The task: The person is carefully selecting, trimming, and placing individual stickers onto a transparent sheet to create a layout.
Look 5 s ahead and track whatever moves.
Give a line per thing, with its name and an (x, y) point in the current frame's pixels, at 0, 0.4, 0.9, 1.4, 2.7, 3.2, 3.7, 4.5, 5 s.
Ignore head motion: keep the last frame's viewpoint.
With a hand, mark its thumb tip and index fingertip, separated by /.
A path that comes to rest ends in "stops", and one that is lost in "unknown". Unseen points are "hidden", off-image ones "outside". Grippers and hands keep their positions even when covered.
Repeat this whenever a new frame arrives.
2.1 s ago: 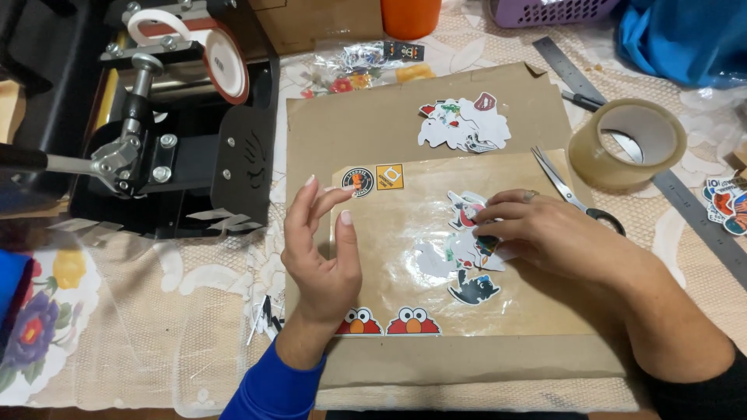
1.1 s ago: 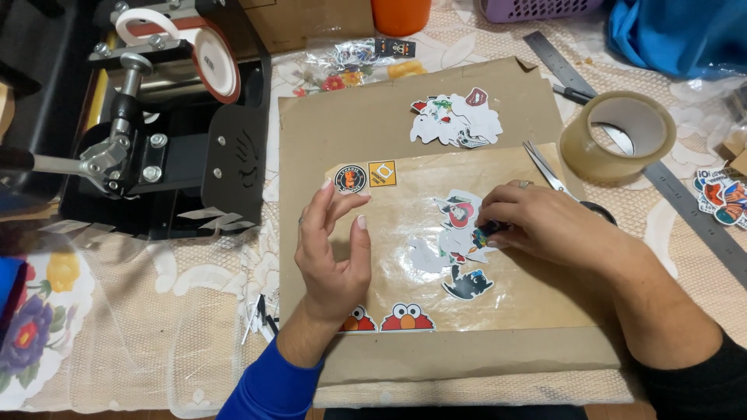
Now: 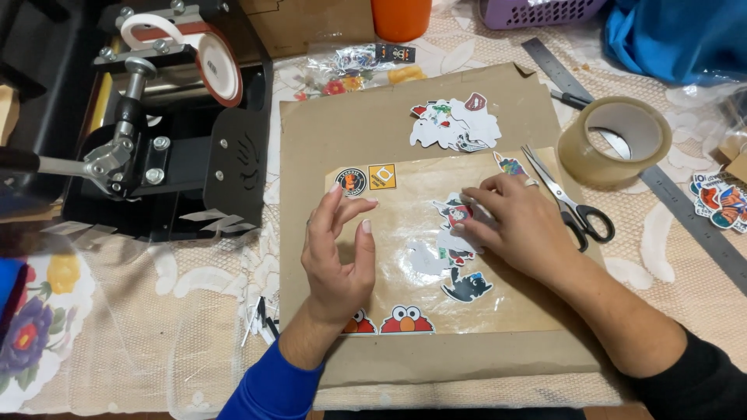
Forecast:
Betty Boop red heart sticker: (456, 216) (463, 217) (468, 202) (460, 251) (464, 258) (453, 281) (458, 286) (446, 249) (410, 179)
left hand: (362, 224)/(337, 187) (363, 224)/(338, 187) (381, 235)/(355, 193) (433, 264)/(415, 263) (441, 277)/(423, 282) (425, 325)/(426, 324) (420, 333)/(433, 345) (427, 254)/(361, 196) (429, 245)/(372, 178)
right hand: (464, 223)/(465, 195) (469, 224)/(467, 207) (490, 202)/(478, 205) (494, 272)/(482, 267) (473, 307)/(459, 290) (483, 321)/(460, 302) (487, 299)/(477, 289) (458, 240)/(454, 238) (420, 171)/(426, 153)

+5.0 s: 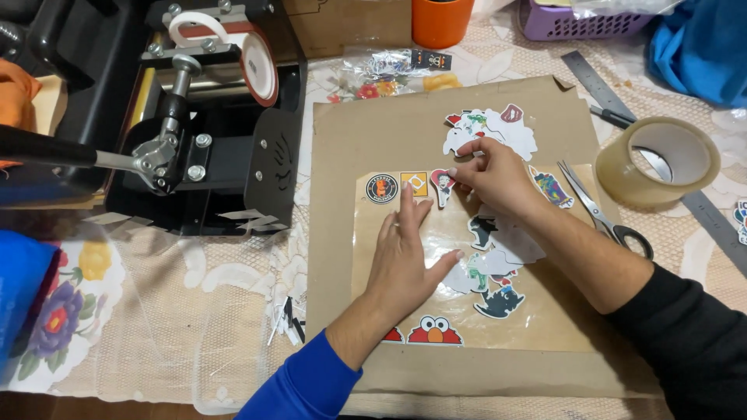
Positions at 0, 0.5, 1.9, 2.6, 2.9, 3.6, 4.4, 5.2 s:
black-handled scissors: (601, 218) (601, 218) (601, 218) (601, 218) (601, 218) (596, 215) (510, 339) (511, 319)
left hand: (459, 255)/(406, 184) (470, 263)/(416, 189) (433, 248)/(440, 196) (442, 233)/(407, 185) (443, 230)/(449, 227) (438, 231)/(443, 223) (474, 281)/(483, 274) (488, 284)/(494, 283)
right hand: (451, 179)/(458, 161) (452, 175)/(461, 151) (459, 207)/(451, 190) (466, 224)/(460, 225) (469, 235)/(463, 232) (606, 246)/(608, 218) (471, 369)/(497, 353) (479, 351)/(492, 336)

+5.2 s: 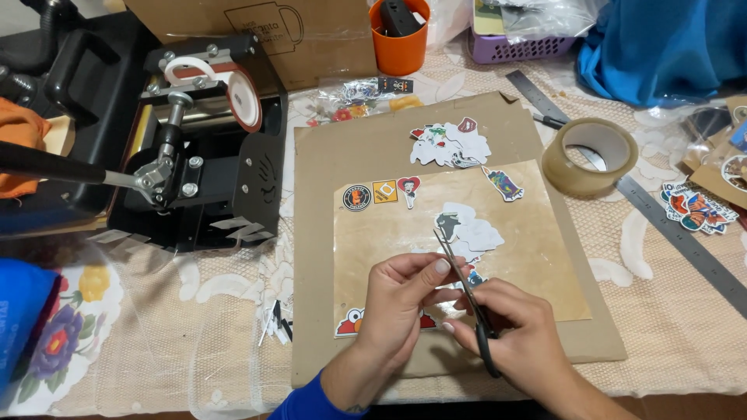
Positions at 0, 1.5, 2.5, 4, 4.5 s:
black-handled scissors: (468, 292) (470, 283) (553, 225) stops
white, purple and yellow cartoon sticker: hidden hidden (414, 252) (442, 258) (445, 246)
left hand: (446, 264)/(452, 264) (452, 317)/(442, 273) (361, 211)/(372, 210) (437, 352)/(410, 291) (450, 332)/(415, 270)
right hand: (446, 326)/(456, 311) (481, 305)/(486, 281) (427, 264)/(425, 260) (479, 278)/(458, 270) (465, 289)/(446, 268)

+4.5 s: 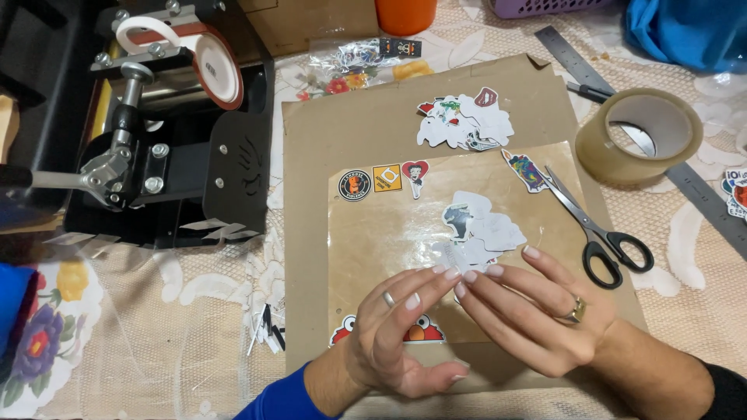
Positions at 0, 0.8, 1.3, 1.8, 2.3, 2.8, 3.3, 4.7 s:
white, purple and yellow cartoon sticker: (461, 268) (470, 262) (467, 259) (464, 285) (442, 175) (442, 172) (439, 172) (450, 166)
dark gray figure sticker: (458, 220) (458, 220) (458, 220) (458, 220) (458, 220) (458, 220) (458, 220) (480, 222)
left hand: (465, 372)/(423, 299) (475, 362)/(413, 277) (457, 364)/(394, 258) (435, 379)/(366, 273) (447, 268)/(381, 202) (442, 268)/(382, 206) (443, 267)/(384, 205) (393, 246)/(406, 219)
right hand: (484, 318)/(461, 288) (483, 332)/(468, 304) (484, 312)/(472, 292) (502, 335)/(486, 314) (451, 175)/(458, 157) (452, 166)/(464, 142) (446, 170)/(457, 140) (482, 220)/(485, 212)

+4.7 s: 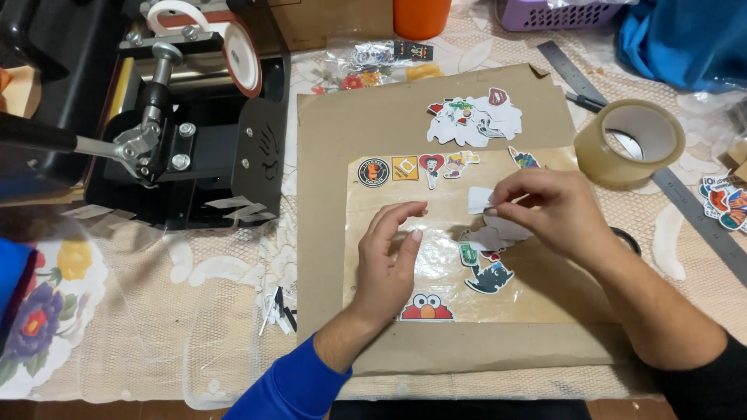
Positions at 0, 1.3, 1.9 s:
dark gray figure sticker: (490, 213) (474, 251) (482, 254)
left hand: (413, 229)/(425, 205) (463, 262)/(471, 250) (454, 259)/(469, 245)
right hand: (492, 212)/(495, 204) (501, 280)/(488, 271) (502, 281)/(490, 271)

